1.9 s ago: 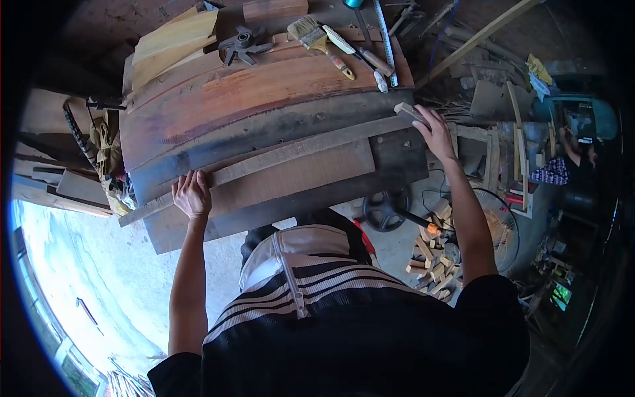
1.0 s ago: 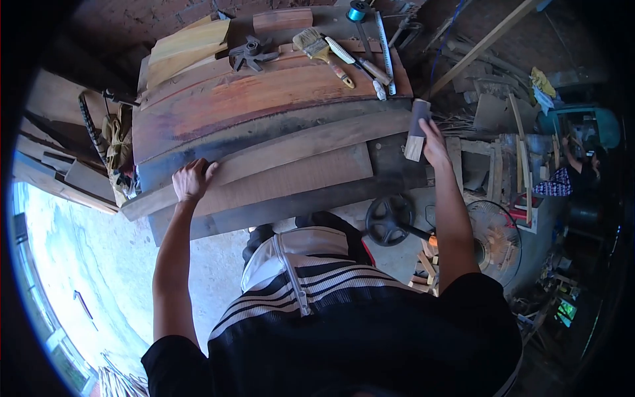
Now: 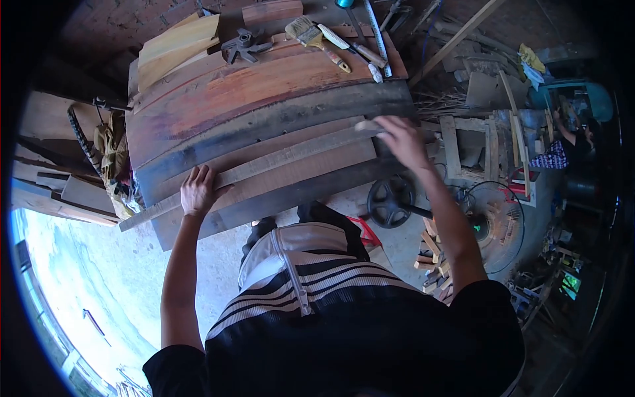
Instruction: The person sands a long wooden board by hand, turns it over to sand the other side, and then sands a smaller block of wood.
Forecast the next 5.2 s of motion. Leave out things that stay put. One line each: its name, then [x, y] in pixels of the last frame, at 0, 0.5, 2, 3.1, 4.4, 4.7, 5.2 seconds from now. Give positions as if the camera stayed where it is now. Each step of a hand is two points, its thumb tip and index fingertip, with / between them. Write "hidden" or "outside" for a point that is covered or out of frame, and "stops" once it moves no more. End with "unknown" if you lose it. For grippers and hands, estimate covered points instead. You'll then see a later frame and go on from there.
long wooden board: [276, 160] [281, 157] [268, 145] [258, 147] [206, 170] [199, 174] [199, 174]
wooden sanding block wrapped in sandpaper: [377, 128] [397, 118] [374, 105] [401, 101] [204, 170] [162, 195] [155, 197]
left hand: [230, 186]/[213, 175] [229, 185]/[210, 177] [234, 169]/[212, 149] [234, 171]/[213, 151] [127, 214]/[128, 205] [124, 217]/[127, 207] [113, 227]/[127, 208]
right hand: [382, 136]/[378, 119] [395, 124]/[392, 108] [377, 110]/[373, 94] [402, 105]/[405, 91] [210, 178]/[194, 163] [168, 206]/[154, 190] [158, 209]/[144, 197]

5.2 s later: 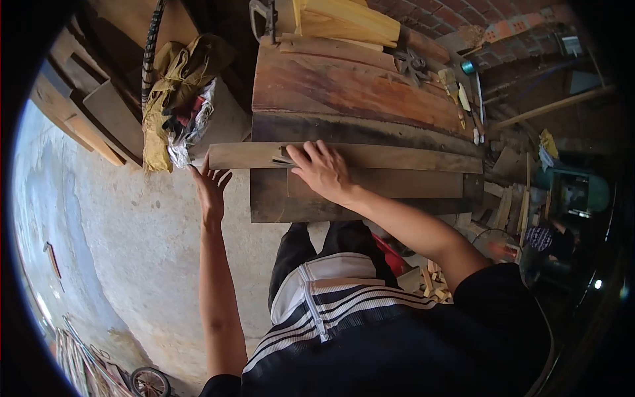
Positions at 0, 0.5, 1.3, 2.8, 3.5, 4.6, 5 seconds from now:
long wooden board: [352, 156] [348, 156] [354, 156] [374, 159] [340, 158] [336, 155] [355, 156]
wooden sanding block wrapped in sandpaper: [301, 157] [260, 156] [277, 153] [383, 163] [244, 145] [254, 157] [339, 155]
left hand: [188, 166]/[211, 151] [185, 166]/[210, 151] [185, 157]/[207, 155] [280, 139]/[271, 118] [219, 162]/[204, 167] [209, 176]/[206, 162] [235, 149]/[204, 164]
right hand: [291, 172]/[286, 149] [253, 170]/[243, 149] [267, 165]/[264, 142] [381, 168]/[373, 155] [228, 157]/[222, 139] [243, 170]/[229, 150] [332, 168]/[320, 146]

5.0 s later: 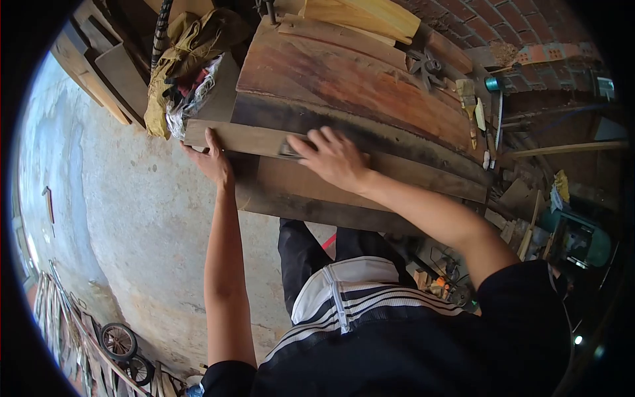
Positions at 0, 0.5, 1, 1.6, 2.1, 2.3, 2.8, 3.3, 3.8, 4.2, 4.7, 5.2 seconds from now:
long wooden board: [337, 155] [362, 165] [375, 173] [372, 173] [363, 170] [368, 171] [366, 169] [359, 163] [364, 163] [357, 159] [348, 182] [370, 144]
wooden sanding block wrapped in sandpaper: [313, 151] [340, 154] [478, 195] [485, 191] [461, 189] [486, 200] [469, 191] [418, 161] [487, 212] [484, 206] [484, 219] [480, 221]
left hand: [207, 128]/[180, 139] [268, 128]/[243, 113] [349, 130]/[337, 119] [338, 132]/[324, 130] [335, 131]/[321, 128] [337, 132]/[324, 131] [339, 132]/[327, 132] [343, 131]/[331, 132] [183, 139]/[161, 149] [189, 126]/[174, 125] [192, 138]/[179, 145] [307, 216]/[314, 215]
right hand: [304, 164]/[291, 137] [331, 157]/[329, 138] [469, 202]/[475, 185] [479, 197]/[483, 182] [452, 192]/[458, 177] [479, 207]/[485, 190] [463, 199]/[467, 181] [409, 167]/[411, 147] [495, 201]/[489, 202] [493, 194]/[487, 195] [489, 207]/[484, 207] [490, 213]/[485, 211]

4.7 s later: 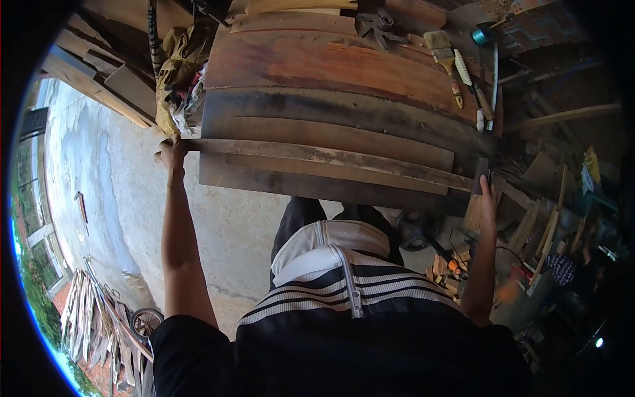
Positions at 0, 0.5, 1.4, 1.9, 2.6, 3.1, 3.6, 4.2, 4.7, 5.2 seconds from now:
long wooden board: [327, 156] [331, 113] stops
wooden sanding block wrapped in sandpaper: [481, 191] [477, 192] [476, 152] [480, 156] [502, 155] [456, 137] [390, 151] [394, 140] [404, 147] [405, 151]
left hand: [179, 133]/[172, 140] [272, 188]/[281, 188] [291, 126]/[301, 127] [292, 133]/[300, 134] [252, 150]/[250, 142] [381, 149]/[374, 131] [371, 127]/[382, 133] [370, 124]/[397, 123] [415, 154]/[404, 136] [416, 158]/[409, 151]
right hand: [484, 175]/[483, 176] [486, 181]/[485, 182] [487, 140]/[486, 142] [490, 142]/[490, 144] [501, 154]/[508, 146] [450, 148]/[461, 131] [423, 162]/[422, 133] [403, 174]/[416, 137] [409, 187]/[421, 140] [411, 170]/[426, 139]

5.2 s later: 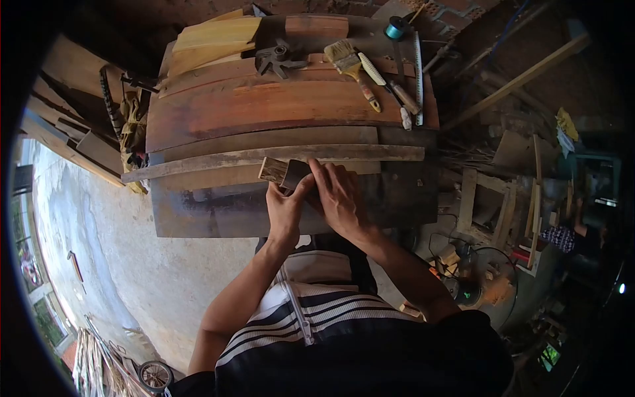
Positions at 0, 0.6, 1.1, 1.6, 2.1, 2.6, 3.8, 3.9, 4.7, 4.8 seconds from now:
long wooden board: [278, 155] [278, 155] [278, 155] [278, 155] [278, 155] [278, 155] [278, 155] [278, 155] [259, 131] [267, 132]
wooden sanding block wrapped in sandpaper: [298, 177] [322, 181] [311, 180] [315, 191] [310, 191] [311, 187] [381, 149] [365, 145] [128, 177] [135, 176]
left hand: [309, 180]/[306, 175] [327, 187]/[329, 179] [299, 167]/[310, 168] [291, 175]/[303, 163] [284, 175]/[299, 172] [290, 173]/[301, 175] [131, 210]/[128, 208] [121, 200]/[120, 197] [116, 189]/[125, 173] [119, 185]/[127, 172]
right hand: [313, 193]/[313, 159] [334, 194]/[339, 157] [318, 197]/[325, 159] [327, 179]/[326, 179] [330, 175]/[331, 172] [322, 201]/[320, 174] [389, 164]/[385, 139] [372, 162]/[369, 134] [135, 183]/[129, 171] [145, 183]/[136, 171]

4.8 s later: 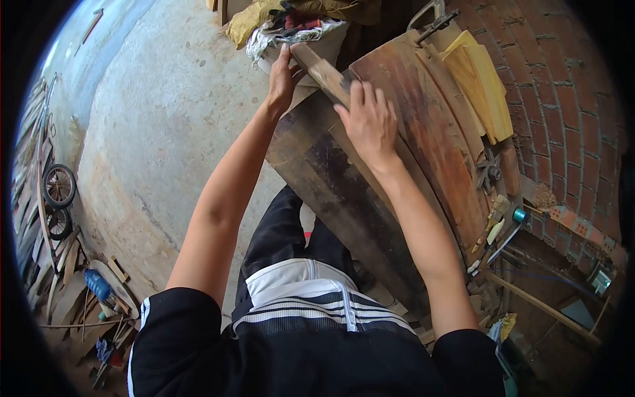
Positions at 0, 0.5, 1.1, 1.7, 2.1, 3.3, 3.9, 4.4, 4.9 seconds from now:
long wooden board: [389, 144] [392, 143] [395, 156] [387, 172] [383, 176] [392, 183] [390, 177] [402, 192] [404, 195]
wooden sanding block wrapped in sandpaper: [340, 87] [348, 85] [374, 135] [420, 194] [335, 86] [396, 176] [402, 186] [348, 91] [383, 158]
right hand: [339, 108]/[355, 91] [341, 101]/[357, 84] [371, 152]/[388, 127] [412, 205]/[432, 187] [326, 102]/[345, 81] [385, 191]/[405, 173] [393, 199]/[414, 183] [340, 99]/[355, 84] [368, 170]/[391, 154]

